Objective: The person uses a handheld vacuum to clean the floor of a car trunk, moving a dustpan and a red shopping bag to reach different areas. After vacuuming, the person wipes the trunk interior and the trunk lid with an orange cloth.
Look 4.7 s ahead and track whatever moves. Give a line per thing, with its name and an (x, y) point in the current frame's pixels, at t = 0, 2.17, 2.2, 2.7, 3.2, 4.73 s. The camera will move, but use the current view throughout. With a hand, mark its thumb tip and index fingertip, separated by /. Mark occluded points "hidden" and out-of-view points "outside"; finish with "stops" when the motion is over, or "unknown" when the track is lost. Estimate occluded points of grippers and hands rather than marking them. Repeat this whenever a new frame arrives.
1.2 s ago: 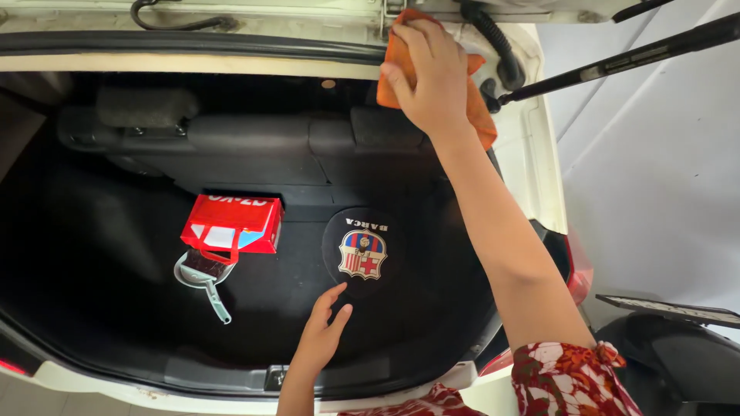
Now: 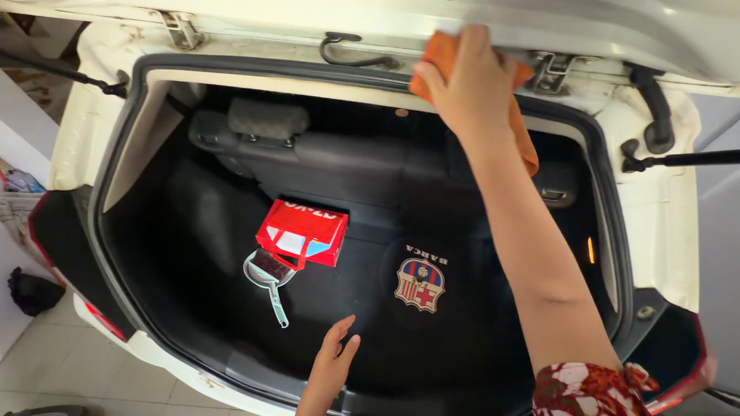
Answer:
orange cloth: (442, 60) (300, 99) (296, 99) (250, 207) hidden (326, 243)
left hand: (358, 338)/(354, 318) (323, 373)/(315, 352) (321, 374)/(313, 353) (306, 376)/(295, 356) (311, 359)/(299, 338) (332, 350)/(322, 328)
right hand: (410, 68)/(451, 43) (316, 98)/(308, 88) (310, 100)/(303, 89) (242, 221)/(234, 208) unknown

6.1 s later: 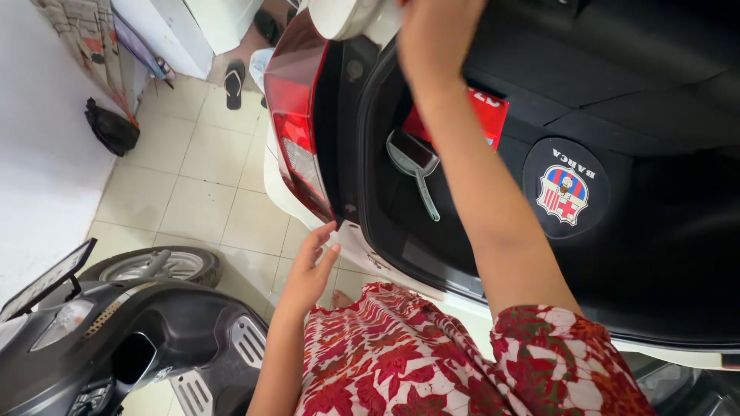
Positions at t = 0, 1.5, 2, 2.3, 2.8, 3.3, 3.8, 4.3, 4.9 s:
orange cloth: hidden outside outside outside (392, 42) (479, 21) outside outside outside
left hand: (338, 247)/(334, 224) (339, 233)/(339, 213) (336, 236)/(336, 216) (347, 234)/(348, 214) (344, 232)/(344, 212) (342, 240)/(342, 221) (343, 238)/(344, 221) (332, 232)/(331, 214) (340, 233)/(337, 212)

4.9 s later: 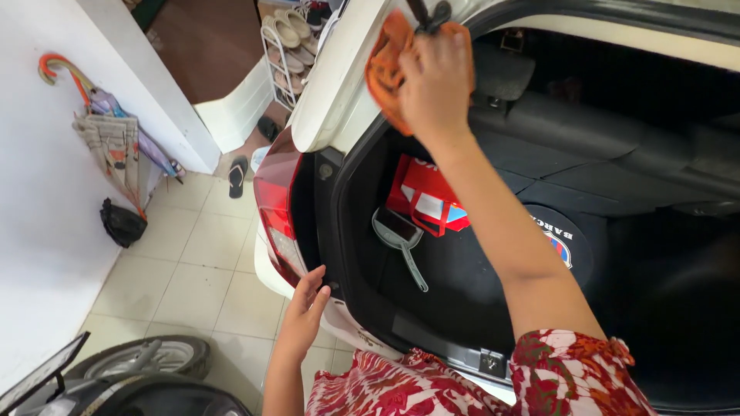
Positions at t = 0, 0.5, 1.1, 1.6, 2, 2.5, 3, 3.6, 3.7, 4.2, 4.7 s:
orange cloth: (387, 72) (348, 186) (320, 252) (283, 357) (254, 364) (231, 374) (253, 371) (275, 374) (283, 371) (276, 364) (281, 371)
left hand: (326, 288)/(323, 268) (326, 303)/(319, 283) (289, 340)/(284, 321) (193, 396)/(196, 372) outside/(169, 406) outside outside outside outside outside outside
right hand: (407, 79)/(406, 62) (336, 221)/(334, 213) (313, 283)/(312, 268) (281, 373)/(276, 370) (257, 386)/(248, 380) (239, 396)/(233, 389) (250, 385)/(242, 374) (275, 388)/(264, 374) (281, 390)/(276, 375) (287, 386)/(284, 368) (283, 392)/(279, 380)

